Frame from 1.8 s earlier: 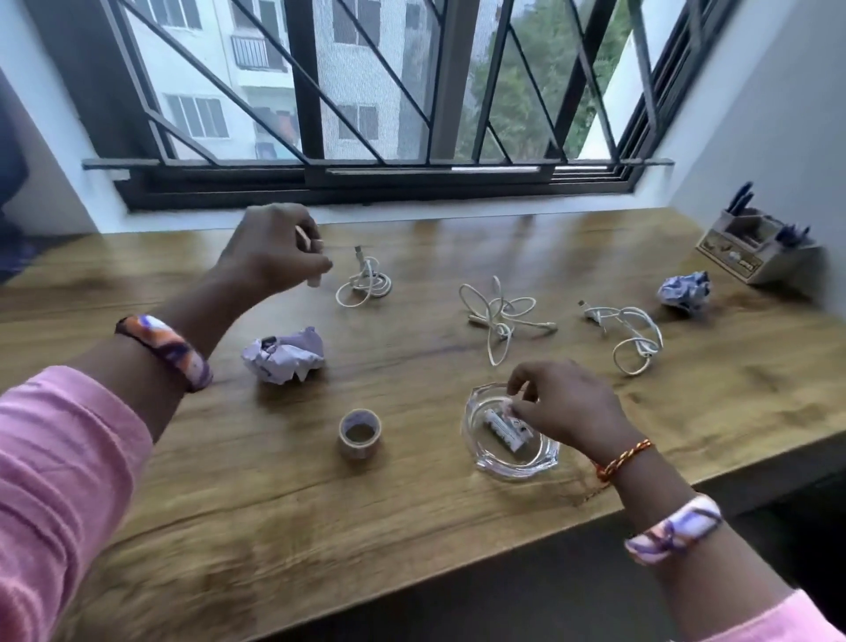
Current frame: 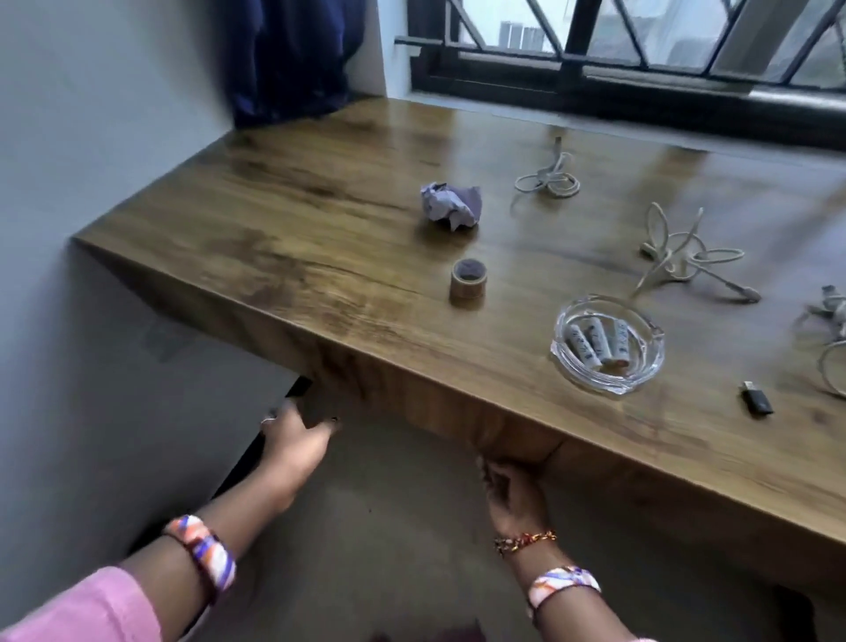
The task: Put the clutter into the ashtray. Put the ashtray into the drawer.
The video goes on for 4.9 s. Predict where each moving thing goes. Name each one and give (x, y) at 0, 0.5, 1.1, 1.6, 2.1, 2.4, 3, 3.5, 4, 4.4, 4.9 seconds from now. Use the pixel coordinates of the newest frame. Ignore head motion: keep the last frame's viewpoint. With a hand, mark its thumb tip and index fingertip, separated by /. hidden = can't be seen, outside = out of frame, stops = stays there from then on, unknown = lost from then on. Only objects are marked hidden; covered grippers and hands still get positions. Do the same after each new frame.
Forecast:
wooden drawer: hidden hidden (296, 352) (285, 344) (323, 384) (299, 407) (252, 453) (152, 573) outside outside outside
left hand: (330, 419)/(305, 404) (327, 426)/(297, 356) (336, 374)/(345, 339) (317, 370)/(343, 341) (329, 403)/(333, 335) (286, 450)/(288, 410) (193, 540)/(232, 517) outside outside outside outside

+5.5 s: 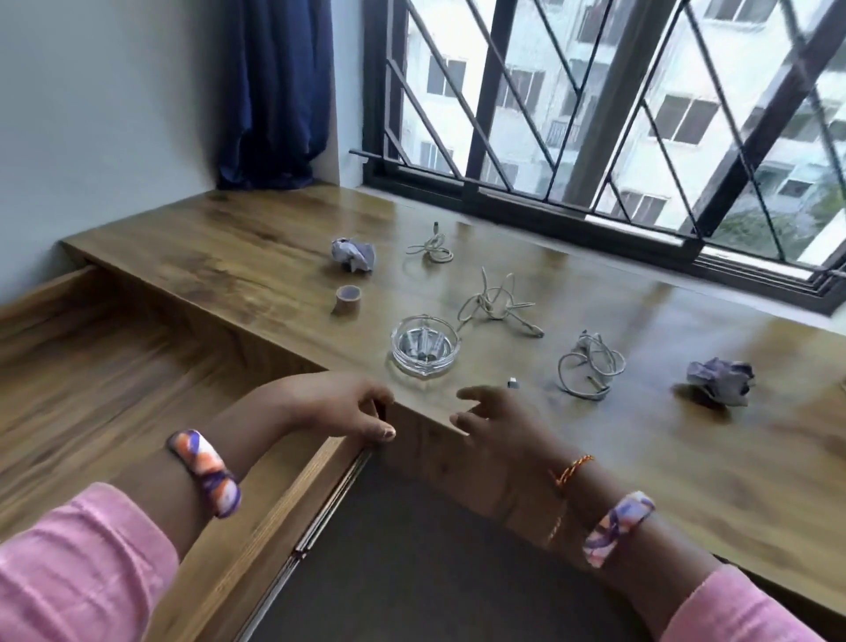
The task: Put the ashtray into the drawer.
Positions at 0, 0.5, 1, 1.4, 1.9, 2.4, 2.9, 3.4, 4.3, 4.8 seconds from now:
clear glass ashtray: (424, 345) (419, 350) (267, 459) (75, 598) outside outside stops
small black USB adapter: (513, 384) (513, 384) (513, 384) (513, 384) (513, 384) (513, 384) (513, 384) (413, 414) (194, 479) (166, 625)
small brown tape roll: (348, 299) (348, 299) (348, 299) (348, 299) (348, 299) (348, 299) (348, 299) (348, 299) (323, 331) (306, 353)
left hand: (395, 434)/(395, 408) (356, 403)/(354, 387) (203, 475)/(213, 468) outside outside outside/(49, 637) (371, 484)/(369, 474) (418, 392)/(420, 390) (185, 483)/(193, 470) (167, 612)/(163, 619)
right hand: (451, 416)/(453, 397) (436, 350)/(442, 353) (299, 444)/(294, 431) (131, 561)/(119, 532) outside outside/(111, 625) (403, 502)/(390, 490) (508, 381)/(501, 383) (326, 318)/(317, 288) (301, 353)/(287, 356)

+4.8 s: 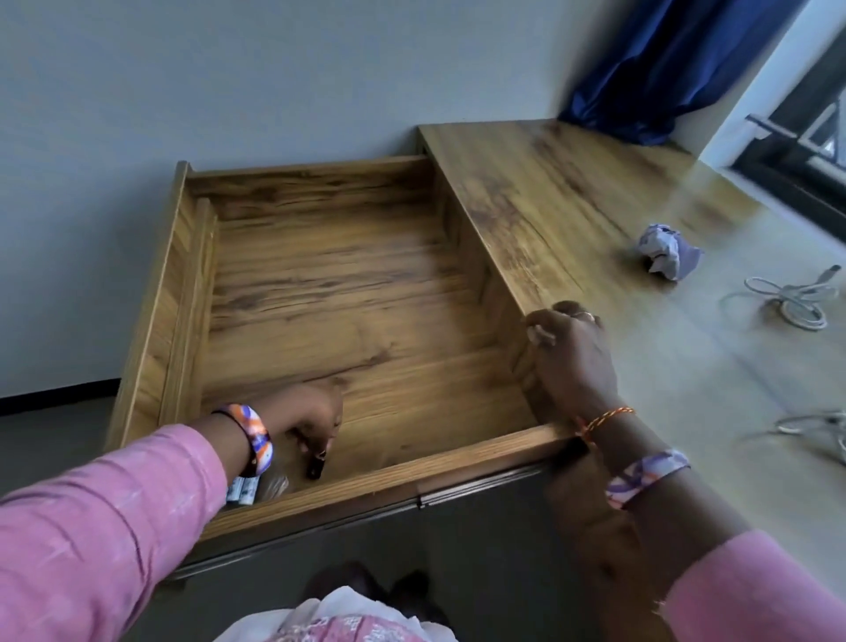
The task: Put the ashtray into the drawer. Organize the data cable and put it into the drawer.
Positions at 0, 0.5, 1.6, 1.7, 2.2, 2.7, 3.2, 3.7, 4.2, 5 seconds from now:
small brown tape roll: (542, 335) (452, 469) (344, 425) (350, 431) (346, 470) (346, 470) hidden hidden hidden hidden
left hand: (322, 455)/(317, 456) (425, 470)/(448, 441) (246, 434)/(267, 420) (251, 436)/(273, 421) (306, 449)/(335, 429) (525, 432)/(539, 427) outside outside outside unknown
right hand: (538, 331)/(521, 324) (444, 489)/(468, 432) (366, 410)/(361, 408) (372, 413)/(365, 408) (368, 436)/(359, 427) (540, 458)/(528, 433) outside outside unknown

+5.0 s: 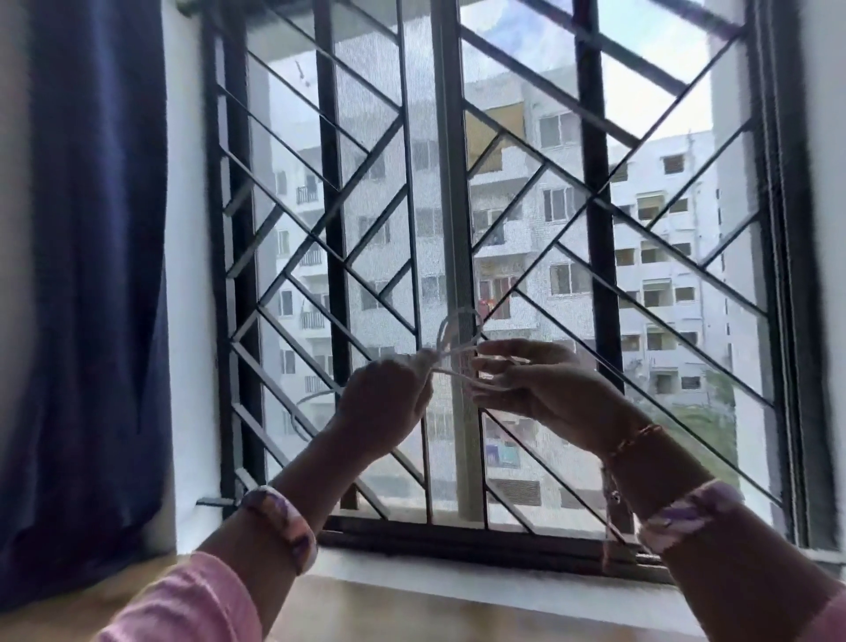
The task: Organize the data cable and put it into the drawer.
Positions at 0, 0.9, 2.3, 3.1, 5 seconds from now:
white data cable: (452, 349) (425, 341) (419, 298) (342, 255) (399, 339)
left hand: (430, 375)/(433, 360) (335, 320)/(350, 316) (349, 297)/(375, 261) (291, 244)/(321, 215) (245, 348)/(254, 348)
right hand: (490, 386)/(473, 357) (535, 348)/(509, 333) (464, 315)/(473, 315) (372, 196)/(378, 245) (587, 342)/(571, 345)

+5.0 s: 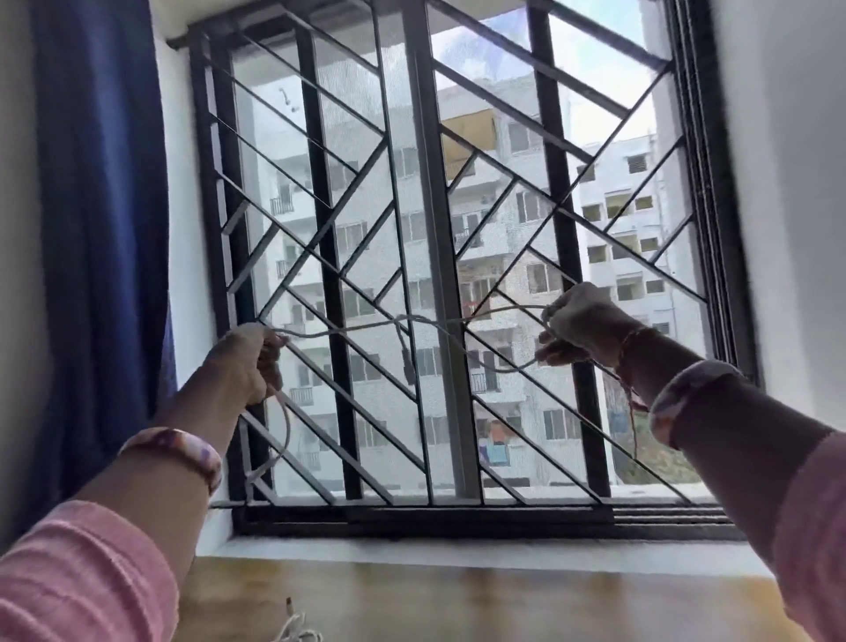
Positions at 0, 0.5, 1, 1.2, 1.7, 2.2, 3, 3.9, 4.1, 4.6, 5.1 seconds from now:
white data cable: (410, 331) (373, 348) (301, 434) (297, 459) (304, 366) (340, 329) (360, 284) (390, 392) (410, 384) (405, 380) (370, 410)
right hand: (555, 327)/(543, 330) (537, 370)/(529, 377) (507, 441)/(507, 450) (461, 450)/(462, 452) (313, 325)/(318, 325) (374, 348)/(386, 379) (422, 310)/(445, 332) (470, 361)/(514, 376) (489, 345)/(518, 367) (563, 363)/(584, 385) (492, 437)/(537, 466)

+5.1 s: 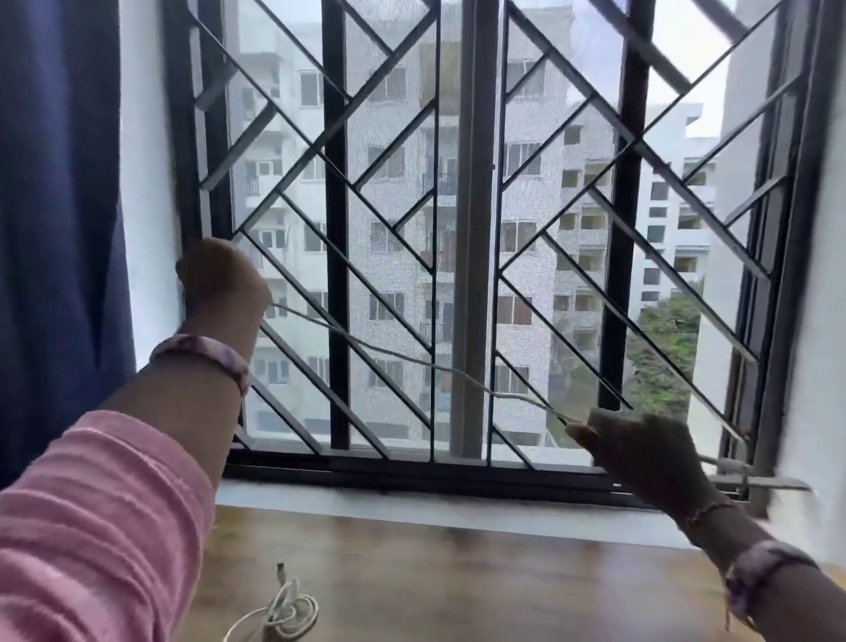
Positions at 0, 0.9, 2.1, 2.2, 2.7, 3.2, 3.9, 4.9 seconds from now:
white data cable: (416, 361) (419, 303) (474, 391) (478, 389) (217, 527) outside hidden hidden
left hand: (200, 239)/(219, 250) (304, 229)/(315, 216) (484, 349)/(481, 432) (478, 335)/(482, 413) (264, 453)/(232, 527) outside unknown
right hand: (572, 411)/(609, 446) (550, 382)/(576, 397) (502, 323)/(504, 315) (489, 328)/(488, 325) (261, 472)/(199, 516) outside unknown

